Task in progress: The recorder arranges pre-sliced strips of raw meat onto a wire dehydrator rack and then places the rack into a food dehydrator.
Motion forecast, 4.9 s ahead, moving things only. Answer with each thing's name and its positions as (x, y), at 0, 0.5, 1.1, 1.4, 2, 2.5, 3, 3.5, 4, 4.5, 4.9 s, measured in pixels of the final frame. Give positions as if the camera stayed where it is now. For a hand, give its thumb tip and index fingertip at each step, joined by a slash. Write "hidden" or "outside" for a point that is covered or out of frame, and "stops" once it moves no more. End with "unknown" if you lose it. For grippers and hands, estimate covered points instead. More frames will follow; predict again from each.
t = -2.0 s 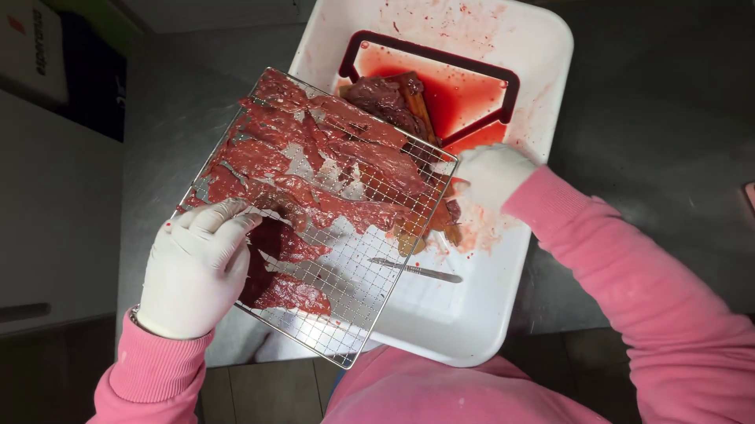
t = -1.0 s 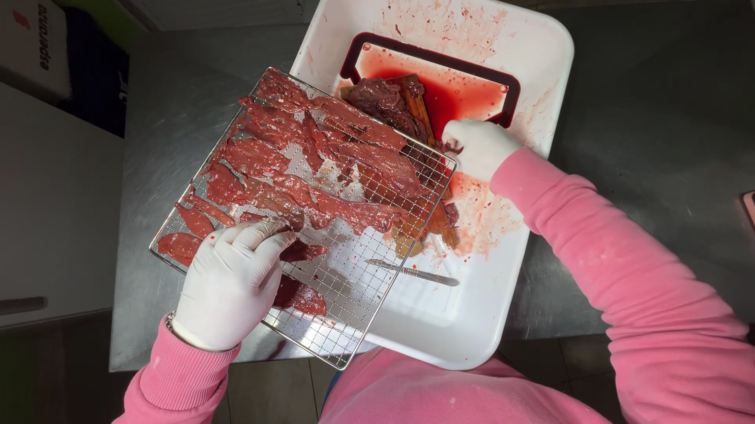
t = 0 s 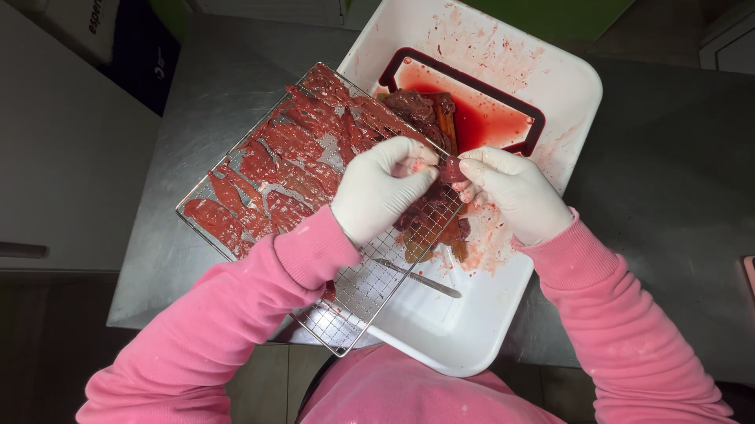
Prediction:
small dark meat sliver: (452, 171) (447, 176) (452, 186) (447, 190) (434, 241) (429, 266) (349, 155) (341, 150) (329, 144) stops
left hand: (433, 177)/(435, 165) (429, 176)/(444, 166) (445, 191)/(459, 173) (438, 193)/(452, 170) (428, 253)/(439, 225) (417, 275)/(415, 265) (334, 174)/(342, 161) (299, 104)/(300, 91) (310, 168)/(311, 154) (328, 193)/(329, 181) (459, 193)/(460, 158)
right hand: (467, 166)/(454, 170) (468, 201)/(449, 165) (459, 202)/(457, 170) (472, 201)/(464, 175) (438, 257)/(442, 238) (433, 274)/(434, 264) (447, 266)/(439, 249) (537, 185)/(531, 166) (455, 200)/(463, 190) (483, 185)/(491, 172) (525, 170)/(519, 158)

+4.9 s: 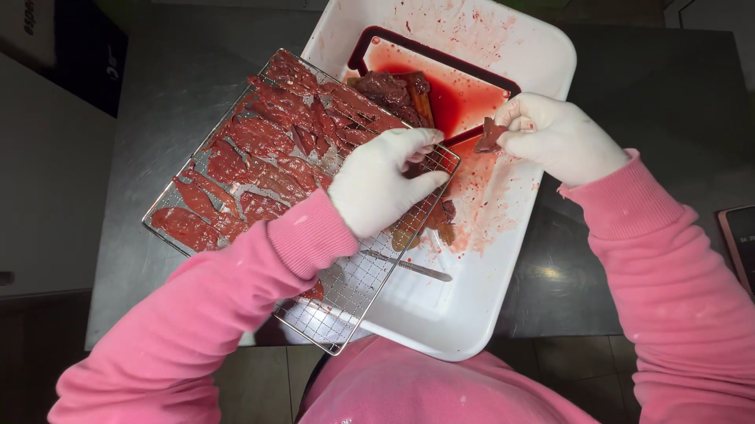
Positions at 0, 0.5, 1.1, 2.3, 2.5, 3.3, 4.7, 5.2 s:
long raw meat strip: (490, 135) (434, 163) (402, 174) (388, 169) (383, 179) (391, 184) (415, 180) (394, 169)
left hand: (438, 174)/(436, 138) (419, 168)/(417, 163) (395, 161)/(389, 158) (373, 154)/(380, 155) (378, 159)/(380, 167) (371, 177)/(381, 168) (400, 184)/(390, 182) (389, 168)/(374, 166)
right hand: (502, 144)/(496, 132) (444, 183)/(438, 159) (417, 180)/(409, 168) (394, 192)/(401, 161) (386, 195)/(391, 173) (407, 201)/(414, 183) (443, 170)/(440, 159) (416, 188)/(402, 169)

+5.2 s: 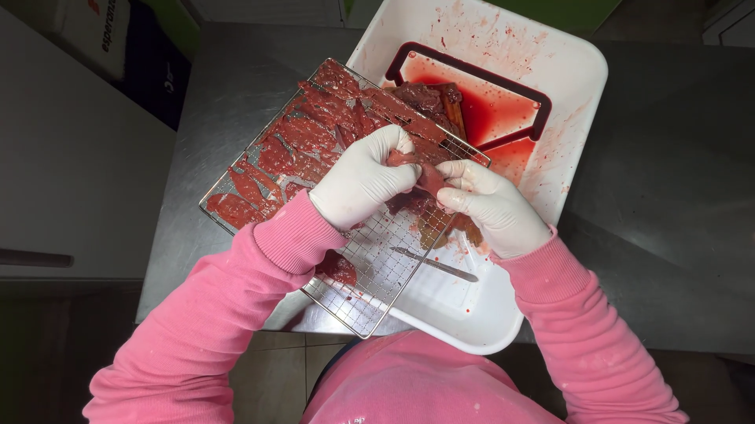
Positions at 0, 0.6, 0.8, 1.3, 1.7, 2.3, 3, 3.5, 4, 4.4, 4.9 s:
long raw meat strip: (423, 173) (438, 150) (415, 180) (380, 164) stops
small raw meat scrap: hidden hidden hidden hidden hidden hidden (527, 123) (383, 253) (380, 267) (393, 257) (458, 207)
left hand: (419, 172)/(405, 168) (436, 123)/(427, 115) (405, 162)/(406, 155) (374, 168)/(360, 151) (305, 156)/(299, 150) (317, 189)/(316, 179) (316, 220)/(317, 206) (386, 259)/(376, 241) (369, 265)/(360, 259) (393, 273)/(385, 260) (455, 216)/(445, 209)
right hand: (444, 193)/(430, 174) (472, 168)/(466, 165) (445, 193)/(442, 188) (451, 198)/(450, 184) (526, 182)/(524, 176) (495, 211)/(499, 206) (525, 135)/(518, 121) (403, 257)/(393, 250) (393, 263)/(368, 240) (403, 264)/(376, 204) (465, 218)/(459, 200)

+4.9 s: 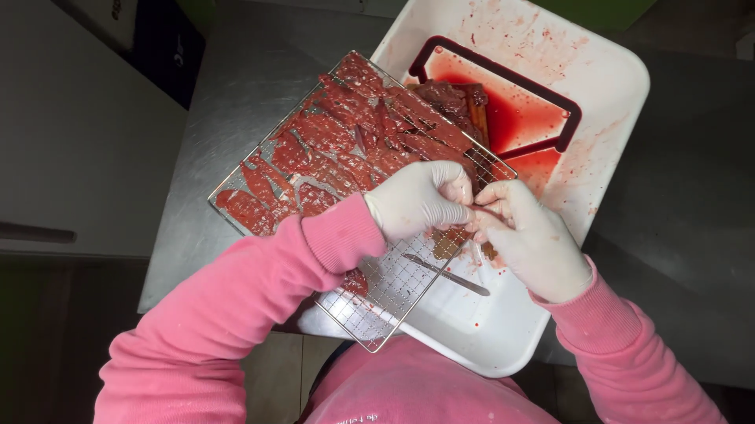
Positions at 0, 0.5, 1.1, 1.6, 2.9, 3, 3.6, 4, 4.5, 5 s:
small raw meat scrap: (475, 210) (489, 160) hidden hidden hidden hidden hidden hidden hidden hidden
thin raw meat scrap: hidden hidden hidden hidden hidden hidden (546, 81) (445, 149) (427, 152) (442, 139)
left hand: (472, 219)/(462, 211) (482, 166)/(480, 160) (447, 121)/(428, 99) (359, 200)/(349, 184) (369, 196)/(366, 173) (354, 203)/(352, 182) (353, 202)/(350, 178) (422, 165)/(421, 128) (410, 150)/(419, 147) (431, 146)/(425, 130)
right hand: (483, 222)/(477, 202) (499, 171)/(505, 182) (539, 166)/(542, 165) (472, 82)/(470, 69) (496, 131)/(508, 116) (498, 124)/(506, 112) (565, 81)/(562, 74) (457, 153)/(454, 141) (441, 163)/(445, 148) (485, 190)/(490, 178)

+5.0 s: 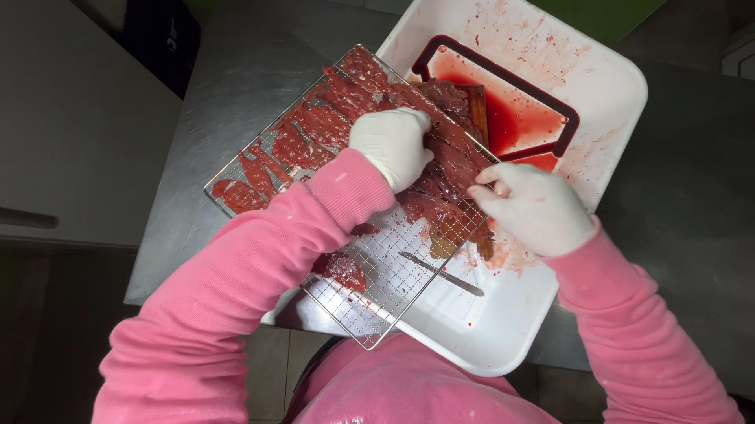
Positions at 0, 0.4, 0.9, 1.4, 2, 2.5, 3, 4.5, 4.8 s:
broad raw meat slice: hidden hidden (432, 99) (447, 69) (382, 197) (368, 219) (374, 236) (367, 223) (366, 218)
left hand: (424, 151)/(417, 135) (335, 147)/(321, 117) (329, 183)/(319, 168) (363, 152)/(361, 133) (378, 195)/(379, 174) (355, 214)/(362, 200) (369, 240)/(384, 219) (373, 211)/(374, 201) (381, 223)/(383, 198)
right hand: (478, 193)/(482, 181) (482, 120)/(474, 103) (441, 105)/(430, 95) (448, 89)/(434, 58) (395, 201)/(387, 166) (380, 242)/(391, 212) (392, 231)/(385, 217) (398, 229)/(390, 206) (389, 237)/(380, 209)

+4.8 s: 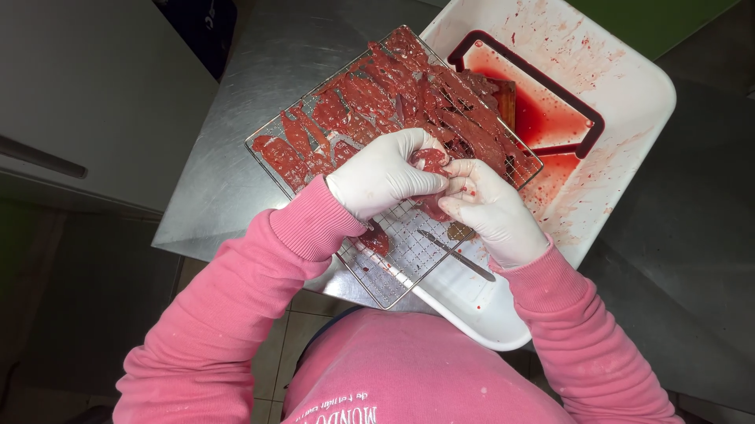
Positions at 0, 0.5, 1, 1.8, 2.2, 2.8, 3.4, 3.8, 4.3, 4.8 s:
broad raw meat slice: (431, 177) (432, 131) (454, 170) (439, 200) stops
short tapered meat strip: hidden (415, 219) (415, 219) (415, 219) (410, 217) (421, 219) (437, 218) (443, 215) (425, 231) (442, 214)
left hand: (444, 184)/(448, 161) (448, 154)/(448, 132) (451, 164)/(455, 153) (410, 167)/(409, 149) (385, 209)/(383, 199) (423, 230)/(432, 206) (422, 225)/(425, 214) (435, 215)/(439, 214) (416, 229)/(414, 229) (408, 188)/(391, 159)
right hand: (445, 201)/(440, 173) (437, 207)/(433, 178) (468, 191)/(467, 171) (490, 230)/(499, 200) (425, 247)/(419, 231) (431, 231)/(428, 218) (451, 212)/(450, 199) (455, 206)/(453, 193) (441, 236)/(441, 221) (460, 204)/(466, 195)

